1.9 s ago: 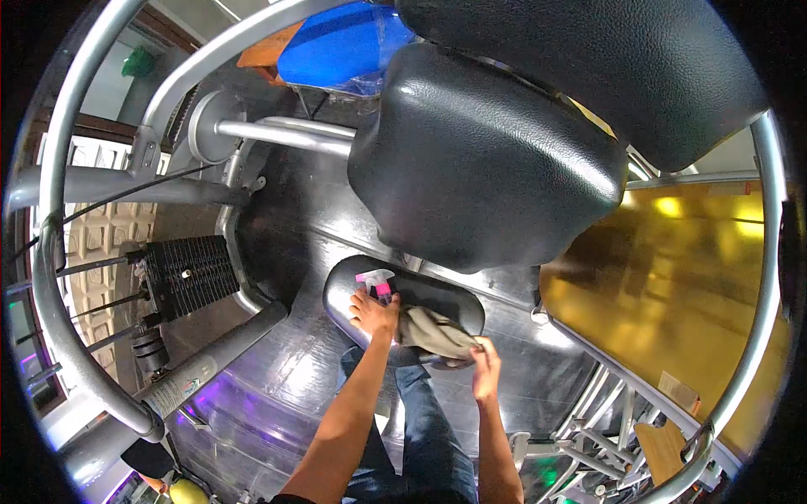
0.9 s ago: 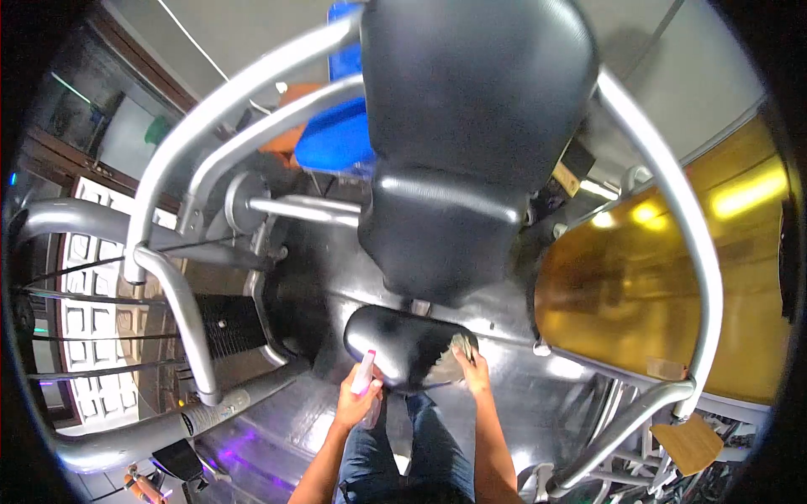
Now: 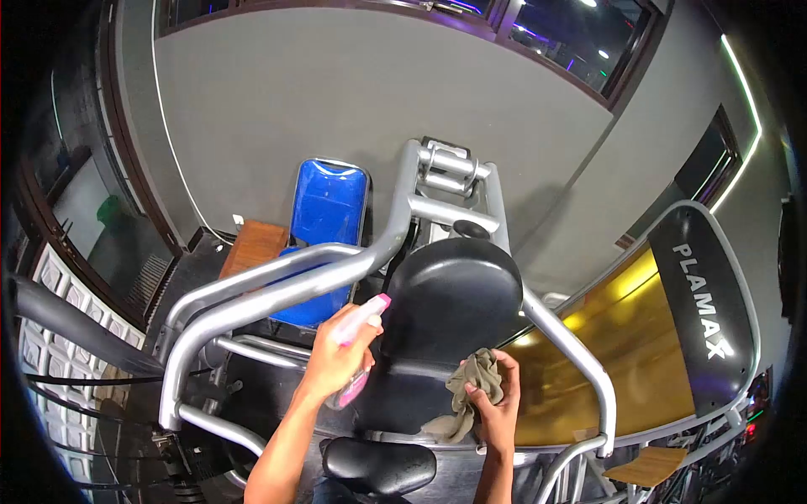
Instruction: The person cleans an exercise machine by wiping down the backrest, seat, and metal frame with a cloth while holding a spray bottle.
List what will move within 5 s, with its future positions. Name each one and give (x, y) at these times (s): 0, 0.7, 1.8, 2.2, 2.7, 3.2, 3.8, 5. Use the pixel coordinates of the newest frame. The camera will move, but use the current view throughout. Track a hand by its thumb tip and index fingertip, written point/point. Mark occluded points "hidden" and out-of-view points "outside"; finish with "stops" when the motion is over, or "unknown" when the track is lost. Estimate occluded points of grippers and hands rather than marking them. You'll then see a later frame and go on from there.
clear spray bottle with pink nozzle: (353, 353) (338, 322) (323, 313) (352, 305) (396, 328) (439, 327) stops
olive-grey cloth: (469, 388) (462, 288) (453, 258) (402, 261) (492, 258) (453, 249) (524, 284) (528, 290)
left hand: (375, 315)/(381, 310) (367, 299)/(368, 304) (345, 301)/(349, 314) (376, 304)/(376, 311) (424, 329)/(411, 333) (465, 327)/(459, 332) (456, 322)/(456, 327) (453, 319)/(451, 325)
right hand: (467, 382)/(489, 352) (462, 306)/(466, 258) (464, 272)/(448, 243) (413, 269)/(412, 250) (498, 269)/(493, 239) (459, 256)/(455, 232) (520, 289)/(527, 262) (524, 287)/(532, 266)

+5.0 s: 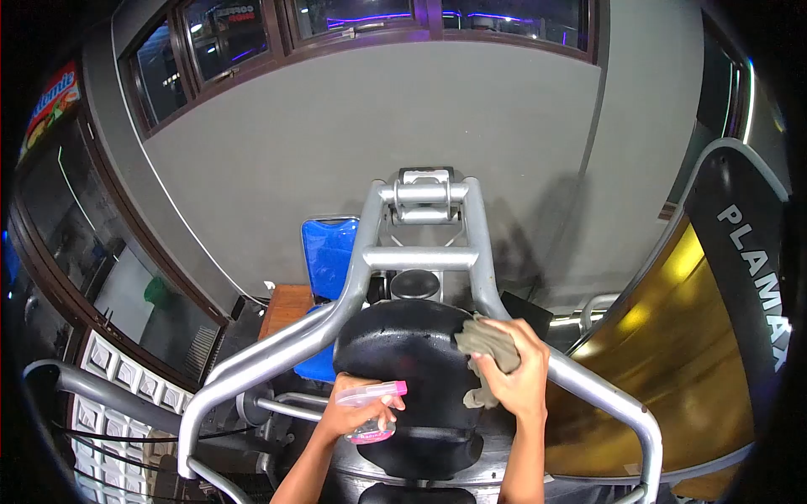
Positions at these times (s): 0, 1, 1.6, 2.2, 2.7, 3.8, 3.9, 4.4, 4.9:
clear spray bottle with pink nozzle: (371, 411) (359, 424) (289, 451) (270, 435) (260, 421) (254, 424) (251, 423) (258, 426) (264, 428)
olive-grey cloth: (485, 353) (469, 364) (456, 390) (371, 390) (347, 365) (373, 378) (364, 375) (336, 370) (368, 412)
left hand: (392, 397)/(396, 400) (380, 399)/(384, 411) (309, 433)/(317, 438) (286, 416)/(297, 418) (275, 413)/(282, 421) (268, 423)/(267, 419) (266, 422)/(265, 415) (272, 424)/(272, 423) (281, 428)/(282, 426)
right hand: (479, 350)/(489, 320) (462, 371)/(478, 339) (456, 392)/(474, 369) (379, 403)/(366, 376) (354, 378)/(341, 344) (334, 382)/(336, 379) (331, 378)/(332, 376) (355, 393)/(328, 357) (386, 428)/(358, 398)

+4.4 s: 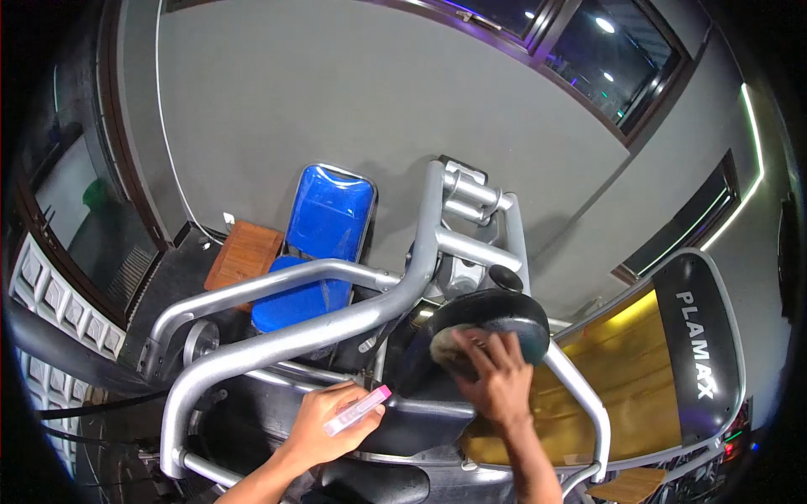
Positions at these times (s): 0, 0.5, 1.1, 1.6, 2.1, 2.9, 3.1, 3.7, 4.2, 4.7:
clear spray bottle with pink nozzle: (352, 415) (361, 416) (399, 458) (423, 494) (442, 496) (462, 468) (464, 465) (460, 474) (454, 485) (448, 497)
olive-grey cloth: (454, 346) (453, 387) (453, 375) (531, 379) (499, 391) (526, 385) (517, 394) (505, 401) (527, 385) (512, 399)
left hand: (377, 411)/(374, 408) (392, 413)/(383, 411) (429, 442)/(422, 445) (437, 469)/(439, 467) (454, 472)/(454, 470) (471, 443)/(465, 441) (475, 439)/(465, 441) (469, 449)/(463, 450) (461, 461)/(458, 459) (456, 473)/(449, 476)
right hand: (463, 369)/(459, 334) (458, 402)/(457, 373) (447, 387)/(462, 363) (521, 381)/(547, 362) (489, 399)/(512, 379) (527, 378)/(537, 362) (523, 380)/(526, 367) (509, 389)/(511, 377) (515, 388)/(540, 372) (502, 400)/(525, 385)

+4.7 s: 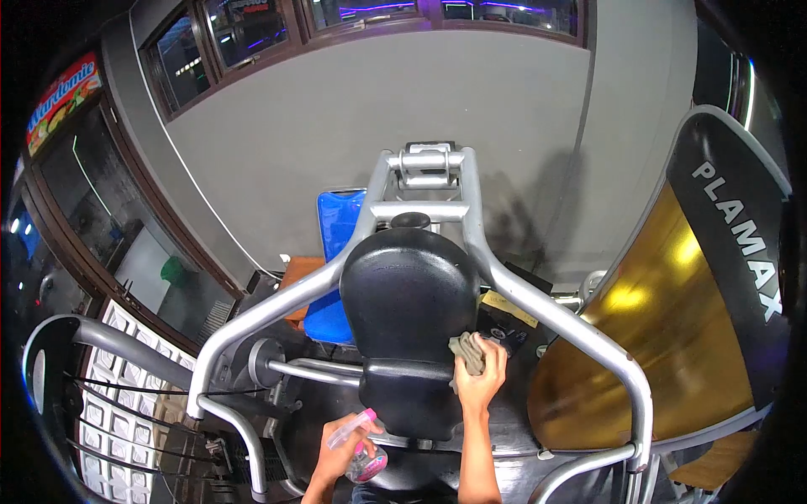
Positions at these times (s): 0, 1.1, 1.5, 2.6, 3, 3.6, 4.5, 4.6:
clear spray bottle with pink nozzle: (361, 447) (318, 439) (275, 411) (257, 383) (259, 387) (258, 386) (266, 391) (267, 391)
olive-grey cloth: (468, 353) (419, 341) (378, 354) (370, 325) (352, 302) (373, 354) (375, 367) (386, 368)
left hand: (365, 419)/(374, 428) (320, 418)/(331, 421) (283, 399)/(294, 396) (269, 380)/(269, 376) (272, 383)/(271, 378) (271, 382)/(270, 375) (282, 391)/(282, 389) (282, 392)/(282, 389)
right hand: (460, 355)/(477, 334) (416, 346)/(421, 321) (385, 363)/(371, 342) (342, 316)/(339, 308) (346, 329)/(347, 327) (361, 368)/(364, 366) (381, 376)/(373, 357) (387, 375)/(386, 357)

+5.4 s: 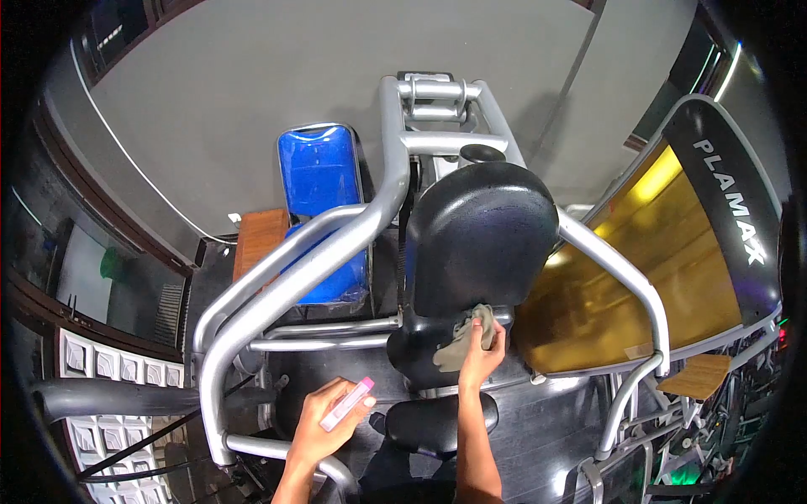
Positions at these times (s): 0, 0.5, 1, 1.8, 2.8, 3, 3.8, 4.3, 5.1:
clear spray bottle with pink nozzle: (344, 407) (341, 403) (372, 383) (411, 389) (443, 404) (464, 417) (488, 405) (482, 426) (467, 451)
olive-grey cloth: (467, 338) (411, 337) (497, 332) (481, 315) (494, 309) (538, 307) (519, 318) (512, 322) (494, 335)
left hand: (372, 399)/(364, 398) (368, 394)/(362, 397) (401, 378)/(393, 383) (433, 366)/(426, 370) (457, 381)/(450, 384) (472, 389)/(470, 393) (495, 375)/(488, 377) (488, 402)/(482, 405) (468, 428)/(465, 426)
right hand: (472, 321)/(486, 312) (424, 317)/(410, 306) (526, 310)/(513, 307) (482, 304)/(497, 305) (492, 320)/(501, 297) (537, 297)/(547, 283) (527, 292)/(521, 289) (527, 292)/(519, 289) (511, 306)/(493, 307)

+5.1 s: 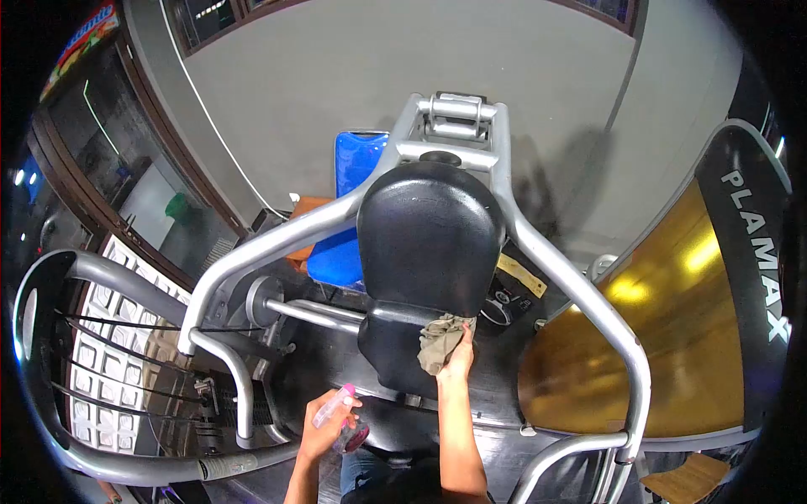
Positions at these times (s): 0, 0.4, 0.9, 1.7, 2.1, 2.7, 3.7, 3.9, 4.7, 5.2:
clear spray bottle with pink nozzle: (343, 420) (353, 421) (412, 382) (380, 392) (371, 409) (356, 403) (338, 392) (325, 383) (281, 316) (262, 323)
olive-grey cloth: (440, 341) (394, 349) (465, 379) (479, 348) (442, 330) (464, 335) (430, 328) (391, 320) (359, 311) (364, 310)
left hand: (350, 396)/(356, 399) (356, 393)/(363, 398) (435, 347)/(432, 361) (396, 370)/(398, 371) (384, 392)/(384, 394) (370, 388)/(372, 388) (353, 378)/(353, 379) (343, 373)/(341, 378) (296, 319)/(299, 319) (272, 325)/(276, 321)
right hand: (466, 319)/(449, 315) (412, 324)/(400, 322) (479, 365)/(481, 360) (481, 344)/(492, 334) (438, 337)/(444, 315) (462, 338)/(470, 318) (430, 335)/(433, 313) (389, 331)/(390, 308) (359, 316)/(360, 296) (365, 321)/(365, 298)

